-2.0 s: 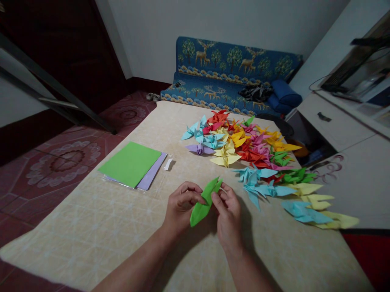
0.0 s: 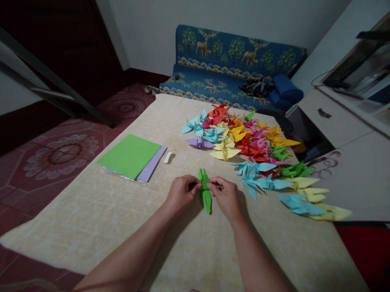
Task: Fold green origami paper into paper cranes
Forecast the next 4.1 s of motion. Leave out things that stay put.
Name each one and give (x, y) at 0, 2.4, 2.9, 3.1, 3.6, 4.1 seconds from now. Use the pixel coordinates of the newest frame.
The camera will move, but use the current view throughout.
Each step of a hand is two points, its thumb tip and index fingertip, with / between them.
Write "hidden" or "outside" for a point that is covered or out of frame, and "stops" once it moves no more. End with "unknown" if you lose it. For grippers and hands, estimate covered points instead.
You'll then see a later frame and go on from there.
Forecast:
green folded origami paper crane: (205, 191) (204, 192) (202, 188) (201, 195) (200, 180) (199, 181)
left hand: (199, 185)/(200, 187) (201, 189)/(206, 186) (197, 189)/(198, 184) (199, 188)/(199, 181) (196, 180)/(194, 178) (193, 176)/(189, 168)

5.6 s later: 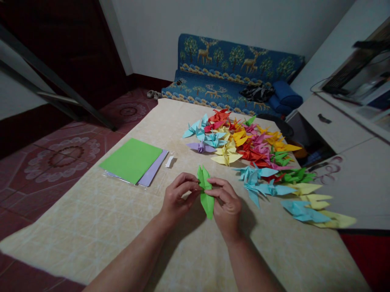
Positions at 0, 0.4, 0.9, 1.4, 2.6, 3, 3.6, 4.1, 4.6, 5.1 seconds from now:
green folded origami paper crane: (206, 192) (202, 192) (203, 185) (201, 181) (201, 180) (198, 176) (196, 179) (201, 175) (208, 184) (209, 197)
left hand: (198, 189)/(202, 191) (194, 193)/(202, 196) (201, 199)/(204, 196) (200, 188)/(200, 192) (200, 186)/(195, 175) (201, 184)/(197, 187) (197, 179)/(195, 191) (203, 185)/(199, 194) (206, 195)/(196, 205) (208, 202)/(197, 211)
right hand: (212, 193)/(204, 194) (209, 199)/(199, 195) (209, 194)/(206, 198) (206, 186)/(208, 191) (206, 183)/(207, 187) (199, 183)/(204, 182) (199, 181)/(200, 191) (205, 179)/(202, 188) (200, 184)/(206, 191) (209, 181)/(214, 195)

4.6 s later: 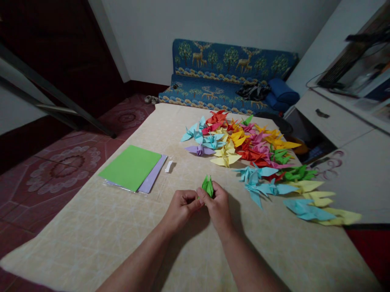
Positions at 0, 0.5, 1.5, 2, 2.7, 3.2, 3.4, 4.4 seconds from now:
green folded origami paper crane: (208, 187) (209, 201) (203, 184) (203, 183) (199, 190) (201, 188) (199, 187) (202, 193)
left hand: (206, 199)/(197, 210) (209, 207)/(198, 216) (198, 186)/(201, 198) (199, 183)/(200, 197) (199, 187)/(198, 184) (201, 188)/(199, 185) (201, 188)/(199, 185) (201, 194)/(200, 190)
right hand: (199, 188)/(206, 195) (209, 184)/(215, 199) (202, 186)/(204, 199) (208, 184)/(204, 195) (204, 188)/(202, 190) (208, 187)/(204, 194) (204, 189)/(203, 190) (209, 190)/(207, 190)

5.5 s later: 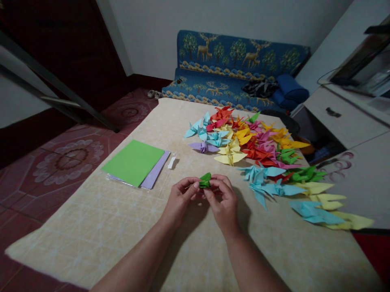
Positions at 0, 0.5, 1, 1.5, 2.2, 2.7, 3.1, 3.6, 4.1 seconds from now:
left hand: (200, 183)/(201, 183) (205, 188)/(203, 184) (203, 187)/(199, 186) (206, 189)/(208, 185) (204, 188)/(203, 185) stops

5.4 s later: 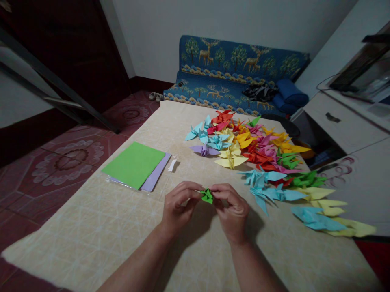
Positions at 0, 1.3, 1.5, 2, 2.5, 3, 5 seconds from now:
green folded origami paper crane: (207, 195) (204, 196) (210, 188) (212, 195) (214, 198) (207, 190) (207, 195)
left hand: (199, 196)/(204, 201) (204, 190)/(204, 194) (212, 197)/(206, 185) (210, 194)/(208, 197) (214, 200)/(209, 203) (205, 192)/(203, 197) (204, 203)/(201, 199)
right hand: (211, 196)/(211, 199) (207, 191)/(207, 199) (213, 187)/(213, 194) (207, 190)/(211, 195) (219, 184)/(218, 197) (210, 189)/(209, 197) (207, 203)/(208, 196)

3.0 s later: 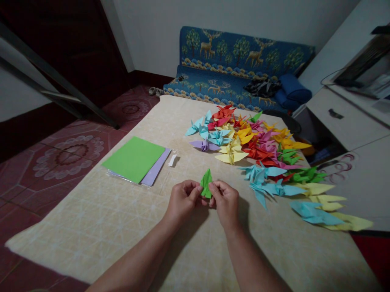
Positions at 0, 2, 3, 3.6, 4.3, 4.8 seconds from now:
green folded origami paper crane: (207, 184) (207, 189) (207, 197) (206, 201) (211, 198) (214, 199)
left hand: (205, 186)/(203, 191) (204, 197)/(201, 194) (201, 197)/(202, 200) (203, 201)/(202, 185) (214, 198)/(211, 200) (212, 196)/(211, 198)
right hand: (209, 183)/(209, 192) (206, 198)/(207, 191) (215, 203)/(205, 200) unknown

